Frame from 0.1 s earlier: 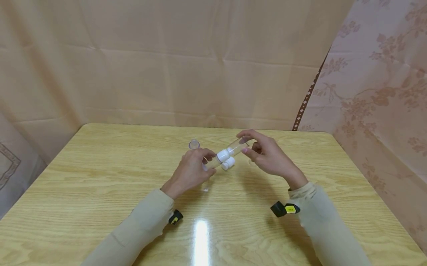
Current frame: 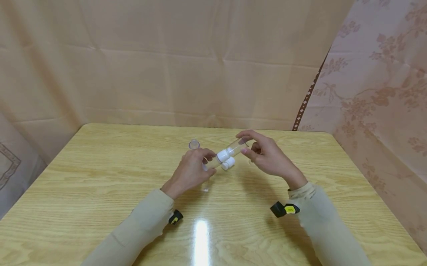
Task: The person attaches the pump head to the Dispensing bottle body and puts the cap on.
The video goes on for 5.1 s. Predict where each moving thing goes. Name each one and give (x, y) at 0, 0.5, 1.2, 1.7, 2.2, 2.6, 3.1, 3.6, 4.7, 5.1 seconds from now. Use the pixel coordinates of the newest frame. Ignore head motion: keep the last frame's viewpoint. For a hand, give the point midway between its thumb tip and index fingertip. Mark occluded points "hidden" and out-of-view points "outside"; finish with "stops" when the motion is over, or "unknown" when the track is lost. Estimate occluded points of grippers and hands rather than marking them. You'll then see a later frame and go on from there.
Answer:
clear plastic cap: (237, 146) (234, 150) (228, 153) stops
right hand: (239, 144) (235, 147) (232, 150) (230, 151) stops

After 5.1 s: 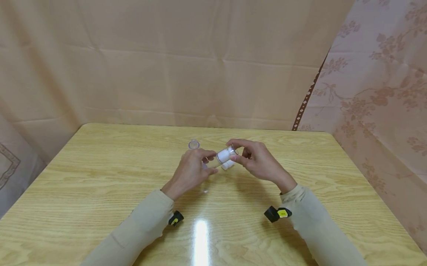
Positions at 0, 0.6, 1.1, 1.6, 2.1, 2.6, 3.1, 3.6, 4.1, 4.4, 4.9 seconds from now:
clear bottle with white pump: (217, 160) (217, 160) (217, 160) (216, 157) (214, 147) (214, 154) stops
clear plastic cap: (226, 154) (226, 154) (226, 155) (224, 150) (218, 137) (217, 144) (216, 150) stops
left hand: (218, 164) (218, 163) (218, 163) (216, 161) (215, 152) (217, 157) (216, 161) (219, 159) (218, 160) (218, 158) (211, 151)

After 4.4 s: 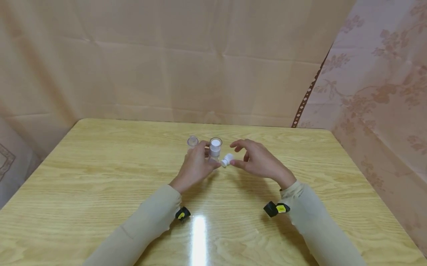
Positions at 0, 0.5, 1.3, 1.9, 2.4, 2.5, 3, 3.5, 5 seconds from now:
white pump head: (228, 160) (228, 160) (228, 160) (228, 160) (228, 160) (228, 160) (227, 158) (227, 158) (235, 152)
left hand: (217, 155) (210, 149) (195, 133) (196, 139) (197, 146) (198, 146) (196, 145) (197, 145) (201, 143)

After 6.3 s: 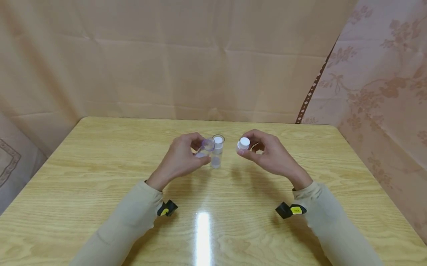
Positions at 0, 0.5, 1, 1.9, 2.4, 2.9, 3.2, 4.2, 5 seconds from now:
white pump head: (244, 144) (243, 144) (244, 141) (239, 142) (238, 142) (237, 142) (237, 142) (236, 143) (233, 146)
left hand: (210, 154) (209, 154) (209, 149) (208, 144) (209, 145) (210, 145) (210, 145) (213, 150) (215, 152)

